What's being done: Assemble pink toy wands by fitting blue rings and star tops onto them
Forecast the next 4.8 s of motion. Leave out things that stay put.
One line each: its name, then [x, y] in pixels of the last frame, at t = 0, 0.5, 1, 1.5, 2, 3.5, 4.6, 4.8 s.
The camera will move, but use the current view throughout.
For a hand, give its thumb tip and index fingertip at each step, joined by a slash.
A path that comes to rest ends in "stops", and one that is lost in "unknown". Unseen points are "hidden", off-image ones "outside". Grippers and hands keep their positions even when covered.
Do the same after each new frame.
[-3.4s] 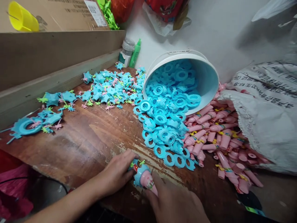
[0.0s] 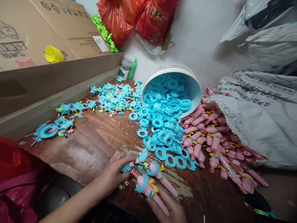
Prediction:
pink toy wand: [152, 194] [148, 194] [137, 177] [169, 189] stops
pink toy wand: hidden hidden hidden hidden [229, 176] [136, 186] [151, 193] [150, 191]
blue plastic ring: [142, 184] [139, 184] [133, 174] [160, 179] stops
blue plastic ring: hidden hidden hidden [143, 134] [138, 137] [126, 174] [142, 183] [141, 181]
blue star top: [127, 168] [126, 167] [125, 167] [150, 168] stops
blue star top: hidden hidden hidden hidden hidden [100, 113] [129, 165] [129, 165]
left hand: [128, 170]/[138, 161] [127, 171]/[138, 160] [125, 172]/[137, 159] [137, 141]/[144, 137] [142, 139]/[138, 134] [104, 115]/[104, 110] [130, 170]/[137, 159] [129, 170]/[137, 159]
right hand: [148, 194]/[145, 182] [144, 197]/[143, 183] [146, 183]/[143, 180] [190, 174]/[186, 163] [226, 174]/[231, 177] [133, 190]/[124, 180] [149, 193]/[145, 181] [147, 189]/[143, 180]

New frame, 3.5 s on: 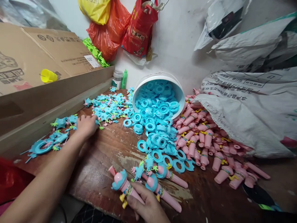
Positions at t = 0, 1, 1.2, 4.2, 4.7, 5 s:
pink toy wand: [130, 191] [146, 198] [145, 196] hidden hidden hidden
pink toy wand: hidden hidden hidden [193, 173] [127, 187] [132, 187]
blue plastic ring: [120, 180] [137, 189] [137, 186] hidden hidden hidden
blue plastic ring: hidden hidden hidden [131, 141] [122, 169] [125, 171]
blue star top: [94, 123] [124, 172] [124, 172] hidden hidden hidden
left hand: [98, 125]/[98, 120] [125, 176]/[132, 165] [124, 177]/[132, 165] [131, 141]/[130, 130] [121, 151]/[124, 140] [84, 119]/[79, 115]
right hand: [126, 195]/[120, 188] [143, 197]/[140, 186] [142, 194]/[139, 186] [191, 185]/[190, 176] [132, 178]/[126, 210] [137, 182]/[130, 201]

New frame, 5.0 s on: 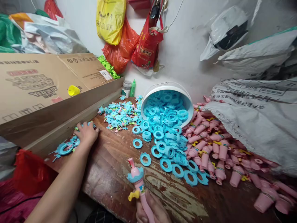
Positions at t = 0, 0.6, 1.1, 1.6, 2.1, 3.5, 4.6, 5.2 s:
pink toy wand: [142, 193] [156, 203] [163, 210] [160, 202] [158, 198] [174, 185] stops
pink toy wand: hidden hidden hidden hidden hidden [222, 161] hidden [166, 200]
blue plastic ring: [135, 177] [147, 190] [153, 195] [150, 187] [148, 184] [161, 171] stops
blue plastic ring: hidden hidden hidden hidden hidden [141, 147] hidden [159, 186]
blue star top: [88, 126] [138, 177] [140, 178] [139, 174] [138, 172] [151, 160] stops
blue star top: hidden [116, 139] [116, 139] [116, 139] [116, 139] [116, 139] [136, 177] [146, 177]
left hand: [98, 126]/[94, 122] [136, 185]/[142, 167] [138, 184]/[145, 180] [137, 183]/[145, 180] [137, 183]/[147, 176] [140, 144]/[140, 143] [130, 166]/[138, 166] [141, 181]/[146, 170]
right hand: [147, 189]/[140, 208] [151, 207]/[149, 193] [160, 215]/[157, 201] [157, 205]/[155, 193] [157, 203]/[153, 193] [219, 172]/[216, 167] unknown

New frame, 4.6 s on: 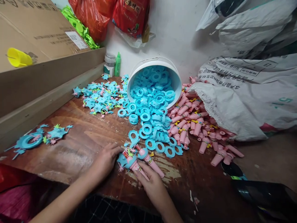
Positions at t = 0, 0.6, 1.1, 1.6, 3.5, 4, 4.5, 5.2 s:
pink toy wand: hidden [151, 182] [149, 182] [147, 182] [155, 173] [154, 168] stops
blue plastic ring: hidden [144, 174] [141, 175] [139, 174] [147, 165] [146, 160] stops
blue plastic ring: hidden hidden hidden hidden hidden [128, 139] [126, 149] [126, 163]
blue star top: [122, 159] [132, 158] [129, 163] [127, 163] [136, 157] [136, 151] stops
left hand: [116, 150]/[124, 149] [127, 162]/[132, 152] [123, 169]/[135, 155] [125, 168]/[134, 160] [131, 150]/[137, 138] [130, 142]/[129, 143] [128, 144]/[126, 139] [127, 153]/[127, 141]

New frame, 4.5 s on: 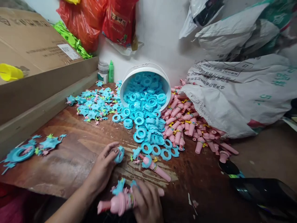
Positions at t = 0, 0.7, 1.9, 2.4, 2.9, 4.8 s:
pink toy wand: hidden [125, 182] [143, 188] [141, 186] [132, 174] hidden
blue plastic ring: [119, 154] [119, 169] [135, 181] [133, 179] [127, 171] hidden
blue star top: [50, 143] [50, 143] [120, 170] [120, 168] [119, 167] hidden
left hand: [121, 149]/[120, 144] [118, 159]/[121, 146] [119, 173]/[128, 163] [120, 173]/[129, 162] [119, 172]/[130, 161] [137, 167]/[139, 165]

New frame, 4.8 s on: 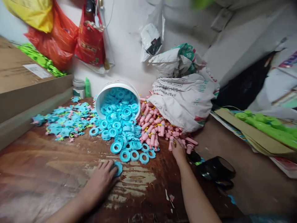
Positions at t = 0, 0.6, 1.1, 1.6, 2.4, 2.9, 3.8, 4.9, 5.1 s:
pink toy wand: [172, 142] [124, 183] [112, 184] [116, 182] [129, 185] [134, 190] [129, 204] [130, 205] [125, 201]
blue plastic ring: [116, 168] [111, 164] [108, 169] [113, 171] [125, 172] [130, 177] [121, 198] [123, 200] [119, 197]
blue star top: hidden hidden hidden hidden hidden [57, 141] [106, 188] [109, 189] [110, 188]
left hand: [115, 176]/[117, 174] [107, 155]/[110, 150] [106, 152]/[103, 137] [74, 131]/[74, 121] [82, 157]/[84, 147] [65, 140]/[59, 134] [104, 201]/[112, 170] [106, 191]/[114, 174] [106, 190]/[114, 174]
right hand: [171, 142]/[174, 140] [123, 189]/[126, 176] [112, 176]/[106, 200] [117, 180]/[104, 189] [127, 183]/[125, 201] [131, 190]/[129, 204] [123, 207]/[122, 197] [124, 209]/[123, 194] [117, 206]/[117, 196]

